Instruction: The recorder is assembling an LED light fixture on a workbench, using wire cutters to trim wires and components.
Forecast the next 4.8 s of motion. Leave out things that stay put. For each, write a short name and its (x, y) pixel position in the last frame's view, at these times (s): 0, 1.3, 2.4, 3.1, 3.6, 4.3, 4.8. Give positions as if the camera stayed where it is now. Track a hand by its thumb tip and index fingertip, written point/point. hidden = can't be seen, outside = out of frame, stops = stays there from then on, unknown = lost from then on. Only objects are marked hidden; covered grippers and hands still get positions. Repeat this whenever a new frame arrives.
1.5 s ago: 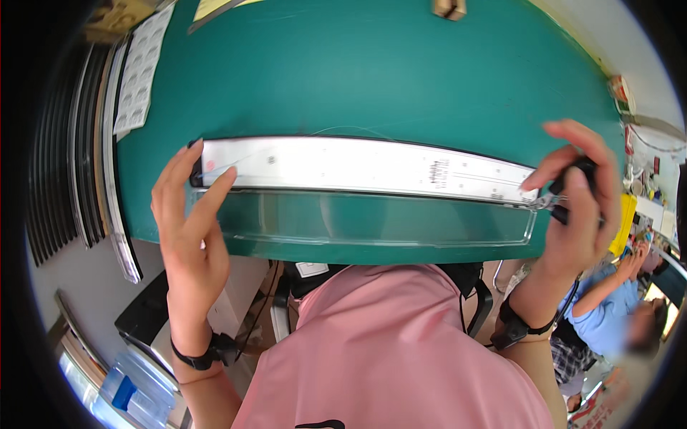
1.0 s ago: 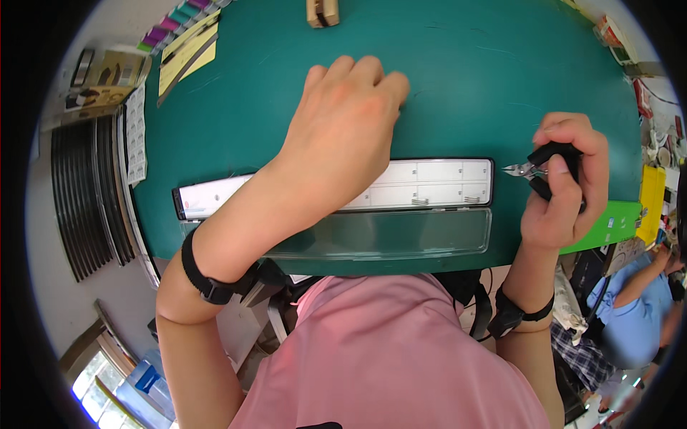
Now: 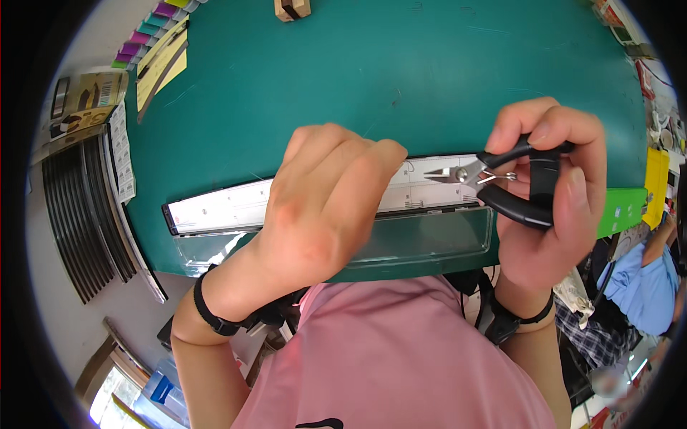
black-handled pliers: (505, 179) (462, 210) (451, 220) (528, 211) (543, 201) (517, 191) (523, 201)
thin fishing leader with hooks: (408, 165) (411, 200) (412, 202) (374, 173) (422, 157) (443, 180) (471, 190)
left hand: (372, 161)/(393, 154) (359, 227)/(391, 192) (367, 222)/(390, 191) (358, 191)/(367, 166) (397, 161)/(392, 163) (413, 188)/(412, 176) (409, 221)/(444, 186)
right hand: (585, 178)/(530, 127) (503, 203)/(478, 188) (482, 224)/(464, 201) (569, 227)/(546, 175) (619, 228)/(587, 163) (605, 201)/(567, 158) (562, 198)/(535, 179)

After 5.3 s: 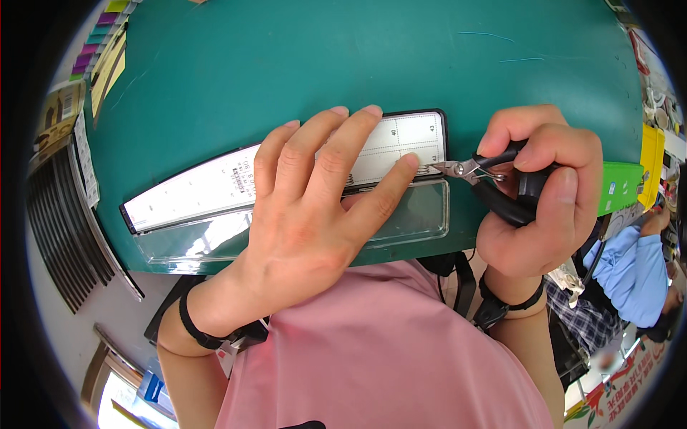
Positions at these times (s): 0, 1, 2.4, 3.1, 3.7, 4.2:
black-handled pliers: (494, 177) (480, 186) (478, 190) (546, 166) (311, 259) (138, 213)
long case with white insert and clear lid: (242, 180) (242, 180) (241, 169) (248, 160) stops
thin fishing leader with hooks: hidden hidden hidden (208, 98) (125, 129) (134, 220)
left hand: (352, 202)/(397, 158) (358, 196)/(397, 158) (348, 191)/(388, 150) (196, 114)/(194, 99) (120, 129)/(116, 130) (128, 234)/(133, 230)
right hand: (568, 172)/(520, 148) (527, 197)/(496, 167) (518, 182)/(485, 169) (605, 172)/(571, 124) (266, 269)/(266, 96) (139, 212)/(133, 212)

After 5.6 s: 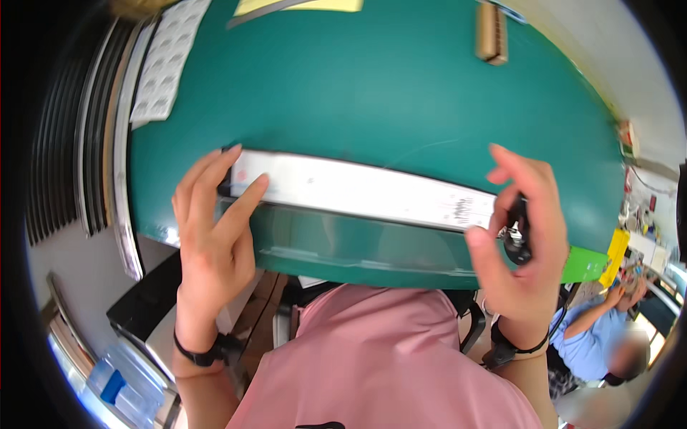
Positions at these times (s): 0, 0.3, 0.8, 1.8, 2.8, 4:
black-handled pliers: (516, 232) (602, 237) (601, 238) (580, 244) (558, 245) (560, 248)
long case with white insert and clear lid: (424, 202) (428, 210) (428, 210) (428, 210) (438, 207) (445, 208)
thin fishing leader with hooks: (429, 145) (502, 128) (511, 142) (547, 227) (525, 233) (527, 234)
left hand: (245, 212)/(273, 177) (466, 136)/(481, 122) (494, 152)/(505, 150) (503, 229)/(519, 217) (465, 244)/(498, 222) (463, 243)/(494, 221)
right hand: (473, 219)/(487, 171) (619, 242)/(619, 201) (614, 239)/(611, 207) (605, 258)/(587, 241) (583, 244)/(566, 232) (577, 256)/(559, 240)

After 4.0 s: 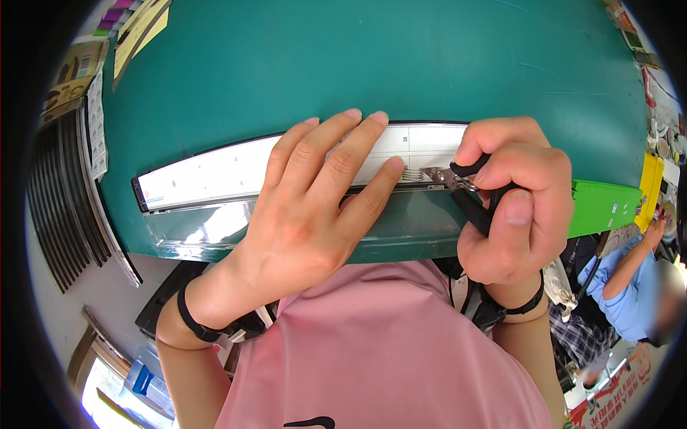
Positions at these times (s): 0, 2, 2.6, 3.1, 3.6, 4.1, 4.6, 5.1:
black-handled pliers: (472, 189) (588, 155) (582, 154) (551, 176) (553, 180) (554, 181) (559, 185) (559, 188)
long case with white insert and clear lid: (301, 166) (280, 165) (280, 165) (297, 162) (293, 164) (289, 164) (283, 163) (282, 163)
thin fishing leader with hooks: (413, 171) (498, 124) (495, 128) (482, 164) stops
left hand: (346, 202)/(383, 161) (415, 135)/(451, 127) (410, 135)/(450, 127) (397, 196)/(446, 160) (405, 200)/(453, 161) (407, 198)/(451, 162) (400, 197)/(443, 157) (399, 197)/(441, 156)
right hand: (512, 202)/(482, 171) (649, 170)/(603, 108) (648, 165)/(598, 123) (592, 177)/(554, 155) (599, 181)/(561, 156) (595, 184)/(557, 161) (582, 206)/(550, 177) (573, 221)/(544, 183)

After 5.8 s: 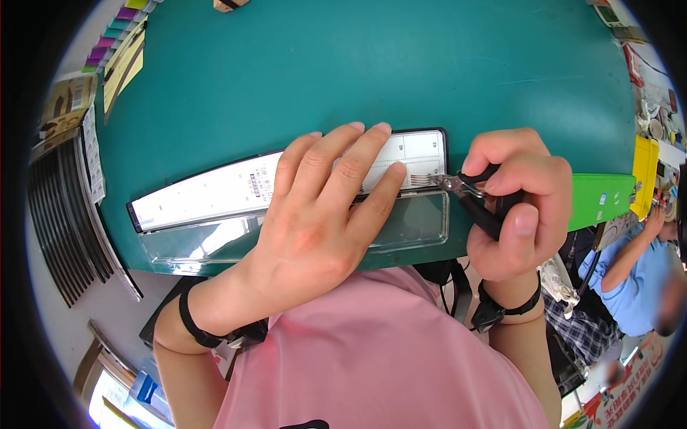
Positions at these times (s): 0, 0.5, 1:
black-handled pliers: (477, 193) (493, 165) (373, 366)
left hand: (353, 211)/(389, 168) (220, 283)/(210, 250) (142, 427)/(106, 399)
right hand: (523, 206)/(491, 175) (469, 150)/(506, 132) (321, 428)/(316, 426)

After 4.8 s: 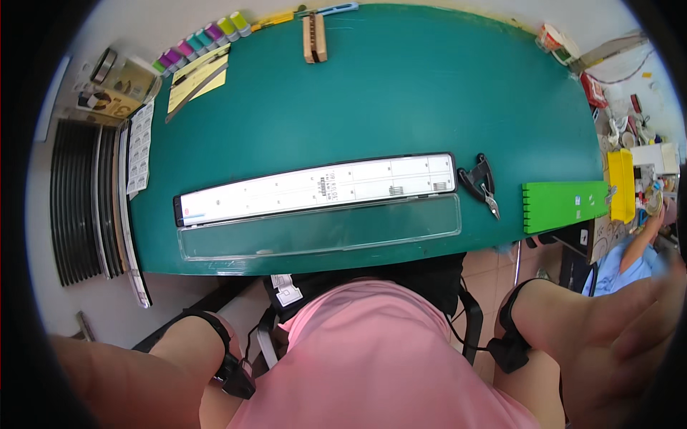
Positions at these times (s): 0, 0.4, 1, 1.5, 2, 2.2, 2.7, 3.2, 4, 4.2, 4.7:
black-handled pliers: (481, 183) (481, 183) (541, 214) (530, 188) (303, 166) (293, 187) (293, 195) (429, 153) (508, 162) (509, 165) (455, 197)
long case with white insert and clear lid: (311, 189) (311, 189) (311, 189) (311, 189) (311, 189) (313, 182) (289, 189) (299, 195) (333, 186) stops
thin fishing leader with hooks: hidden hidden (396, 96) (220, 173) (201, 205) (207, 210) (206, 214) (252, 204) (371, 112) (361, 135) (380, 162)
right hand: (585, 291)/(611, 258) (556, 199)/(576, 160) (516, 199)/(522, 174) (435, 175)/(439, 166) (218, 197)/(214, 191) (216, 205)/(212, 202) (218, 211)/(214, 207) (310, 161)/(307, 117) (514, 133)/(505, 105) (514, 131)/(505, 108) (479, 171)/(460, 137)

